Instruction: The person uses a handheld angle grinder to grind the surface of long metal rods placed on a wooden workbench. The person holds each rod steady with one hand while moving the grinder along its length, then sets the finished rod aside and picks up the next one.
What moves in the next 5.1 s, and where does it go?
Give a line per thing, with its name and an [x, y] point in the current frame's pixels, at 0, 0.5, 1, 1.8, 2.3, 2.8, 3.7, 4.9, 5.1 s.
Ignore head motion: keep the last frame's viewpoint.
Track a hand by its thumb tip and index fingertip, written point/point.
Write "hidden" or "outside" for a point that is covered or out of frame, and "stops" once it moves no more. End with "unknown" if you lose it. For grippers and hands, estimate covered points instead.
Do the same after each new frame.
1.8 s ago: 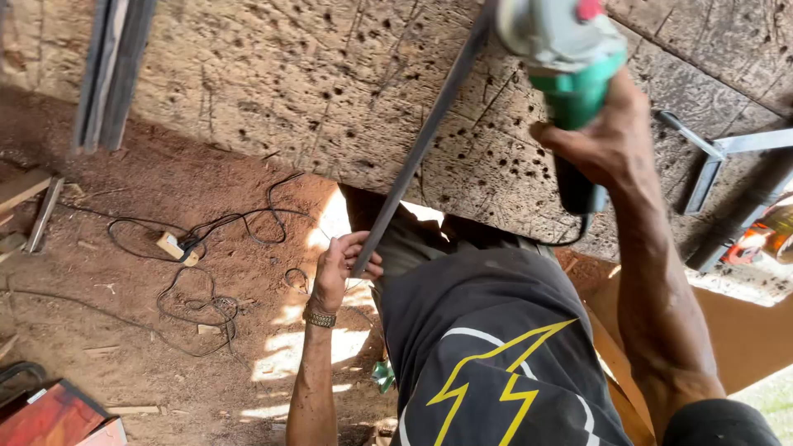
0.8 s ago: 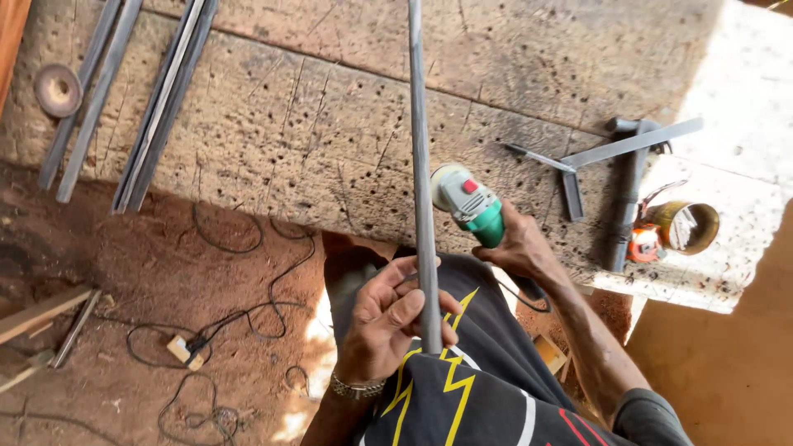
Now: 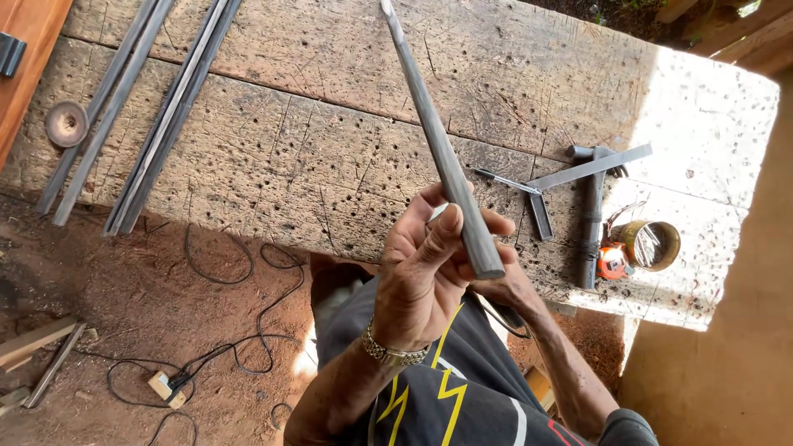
green and grey angle grinder: [498, 304] [474, 254] [488, 259] [437, 260] [435, 252] [391, 237] [374, 201] [370, 219] [385, 173]
long dark grey rod: [435, 136] [301, 123] [136, 108] [129, 112] [129, 112] [129, 112] hidden hidden hidden
long dark grey rod: [181, 105] [181, 105] [181, 105] [167, 102] [236, 114] [347, 129] [339, 140] [346, 157] [344, 155]
left hand: [445, 214]/[463, 186] [293, 271]/[289, 288] [131, 208]/[115, 210] [181, 199]/[171, 202] [247, 253]/[253, 266] [316, 272]/[325, 279] [314, 289]/[318, 293] [298, 314]/[310, 329] [299, 312]/[308, 328]
right hand: [458, 275]/[461, 248] [463, 283]/[477, 235] [466, 286]/[495, 261] [412, 284]/[442, 256] [413, 275]/[437, 242] [395, 263]/[394, 220] [384, 223]/[380, 190] [384, 238]/[378, 208] [394, 193]/[387, 159]

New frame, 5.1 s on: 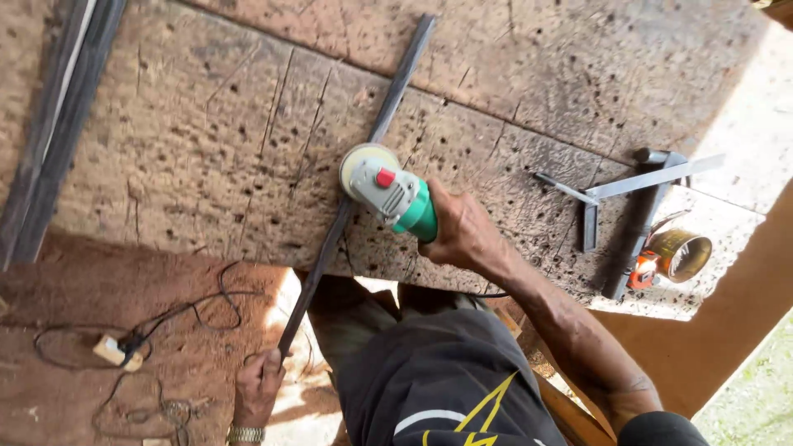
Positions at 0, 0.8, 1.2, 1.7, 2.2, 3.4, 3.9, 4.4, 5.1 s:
green and grey angle grinder: [414, 209] [394, 230] [376, 271] [478, 95] [375, 309] [471, 143] [468, 152] [368, 284] [504, 106]
long dark grey rod: [358, 180] [360, 178] [362, 167] [345, 202] [350, 186] [360, 184] [360, 182] [364, 168] [357, 191]
left hand: [276, 352]/[285, 357] [274, 347]/[286, 360] [274, 345]/[289, 358] [268, 347]/[285, 360] [280, 336]/[278, 342] [271, 340]/[270, 340] [268, 340]/[260, 344] stops
right hand: [424, 241]/[419, 190] [412, 258]/[408, 211] [397, 294]/[392, 254] [465, 142]/[483, 70] [389, 340]/[391, 294] [467, 183]/[475, 122] [467, 190]/[474, 114] [392, 310]/[385, 269] [490, 150]/[509, 88]

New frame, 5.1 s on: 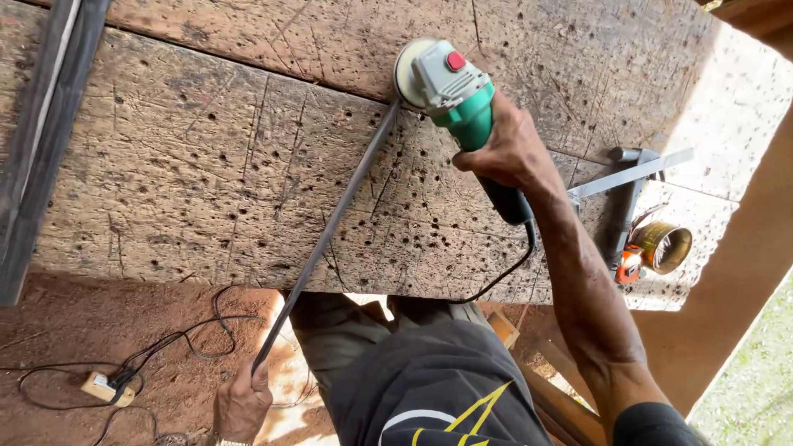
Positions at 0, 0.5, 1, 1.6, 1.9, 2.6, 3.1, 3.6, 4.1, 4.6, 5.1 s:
green and grey angle grinder: [468, 116] [355, 317] [351, 326] [455, 171] [473, 130] [354, 324] [448, 167] [452, 212] [365, 288] [444, 159] [439, 223]
long dark grey rod: [341, 208] [339, 206] [358, 187] [352, 204] [345, 213] [358, 190] [345, 207] [343, 203] [343, 194] [333, 207] [339, 202]
left hand: [260, 363]/[255, 369] [259, 370]/[255, 368] [272, 359]/[264, 366] [270, 360]/[257, 366] [270, 362]/[257, 375] [270, 358]/[259, 372] [267, 362]/[255, 373] [266, 369]/[262, 378] [263, 367]/[256, 377] [263, 366]/[252, 372] [272, 368]/[270, 383]
right hand: [460, 160]/[472, 99] [376, 341]/[371, 298] [375, 357]/[365, 305] [452, 213]/[451, 149] [461, 173]/[476, 108] [376, 356]/[369, 302] [447, 208]/[450, 153] [456, 238]/[455, 179] [387, 318]/[383, 273] [444, 199]/[447, 146] [439, 249]/[437, 198]

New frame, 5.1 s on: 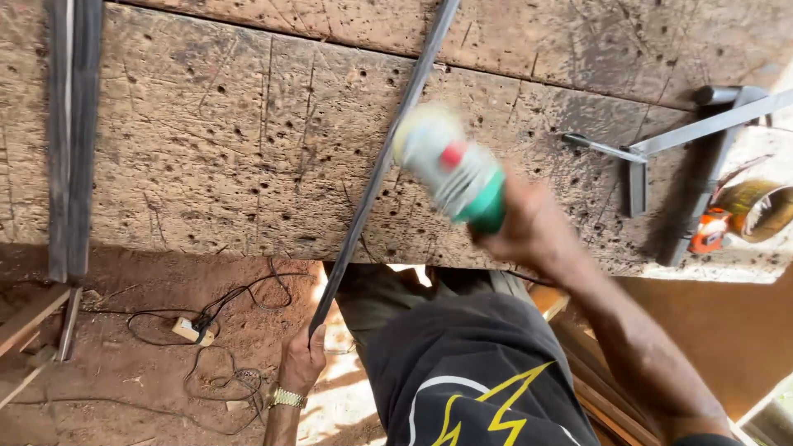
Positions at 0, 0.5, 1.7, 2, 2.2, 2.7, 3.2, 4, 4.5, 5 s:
green and grey angle grinder: [481, 198] [405, 268] [441, 236] [444, 221] [484, 151] [456, 227] [486, 148] [394, 311] [412, 269] [498, 144]
long dark grey rod: [380, 164] [386, 159] [365, 195] [364, 200] [367, 200] [360, 201] [364, 204] [386, 167] [392, 166] [393, 170]
left hand: [320, 326]/[319, 337] [317, 328]/[315, 325] [308, 343]/[299, 343] [308, 343]/[301, 353] [309, 344]/[299, 347] [305, 344]/[297, 354] [307, 343]/[298, 353] [336, 309]/[326, 313] stops
right hand: [480, 226]/[480, 170] [426, 297]/[421, 254] [463, 261]/[460, 225] [455, 253]/[459, 208] [487, 186]/[492, 127] [469, 259]/[470, 212] [487, 185]/[499, 137] [414, 346]/[408, 294] [428, 298]/[431, 260] [477, 177]/[510, 112]

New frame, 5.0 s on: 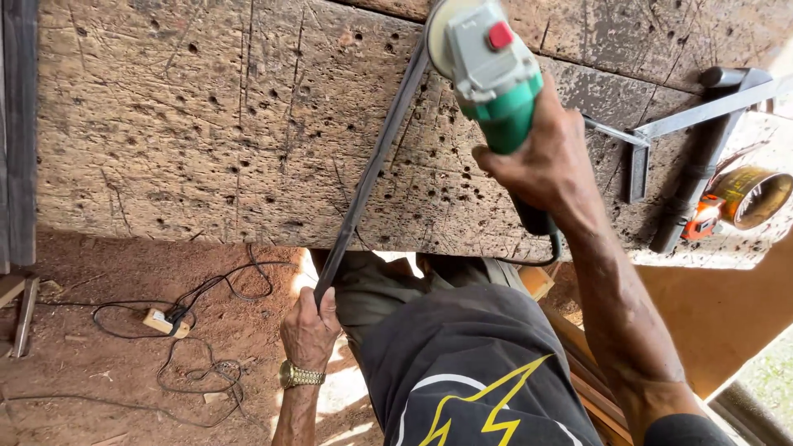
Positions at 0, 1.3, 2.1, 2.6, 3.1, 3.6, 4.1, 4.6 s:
green and grey angle grinder: [506, 109] [483, 178] [495, 103] [390, 281] [451, 189] [501, 84] [574, 137] [465, 230]
long dark grey rod: [384, 145] [384, 132] [380, 133] [381, 132] [376, 133] [365, 150] [352, 182] [353, 172]
left hand: [330, 289]/[316, 299] [324, 286]/[309, 298] [326, 288]/[309, 294] [326, 293]/[311, 303] [314, 300]/[305, 308] [304, 310]/[296, 316] [299, 327]/[285, 344] [318, 323]/[312, 327]
right hand: [481, 145]/[520, 73] [476, 212]/[489, 162] [475, 151]/[499, 86] [413, 310]/[407, 259] [463, 218]/[464, 175] [487, 128]/[503, 64] [536, 163]/[578, 95] [460, 257]/[469, 204]

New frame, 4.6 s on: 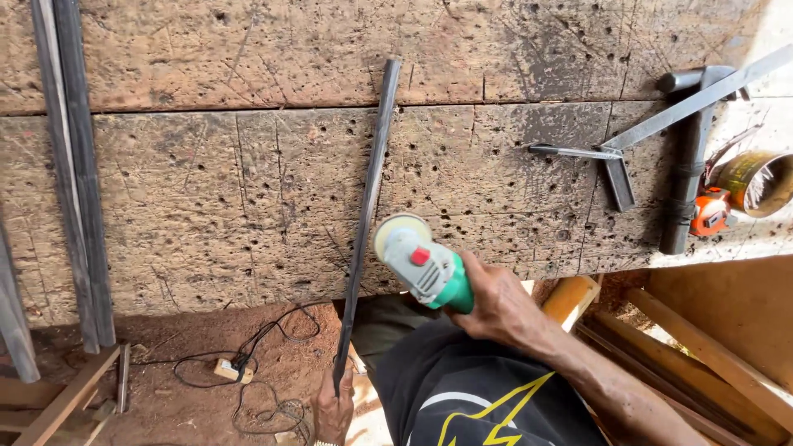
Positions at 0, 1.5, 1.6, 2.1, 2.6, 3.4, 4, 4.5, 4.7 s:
green and grey angle grinder: [451, 284] [417, 256] [423, 247] [490, 126] [431, 229] [405, 267] [488, 108] [512, 294] [522, 296]
long dark grey rod: [364, 227] [370, 227] [368, 228] [368, 220] [361, 235] [361, 235] [359, 232] [345, 236] [326, 219]
left hand: [346, 371]/[343, 375] [337, 374]/[331, 381] [337, 374]/[331, 381] [332, 372]/[326, 380] [333, 375]/[335, 386] [334, 379]/[335, 386] [326, 372]/[322, 378] [358, 320]/[336, 310] [339, 295]/[343, 313]
right hand: [450, 309]/[452, 259] [435, 282]/[424, 234] [444, 278]/[438, 237] [477, 168]/[497, 108] [449, 249]/[442, 216] [423, 292]/[420, 250] [474, 152]/[495, 93] [492, 317]/[508, 265] [500, 322]/[518, 269]

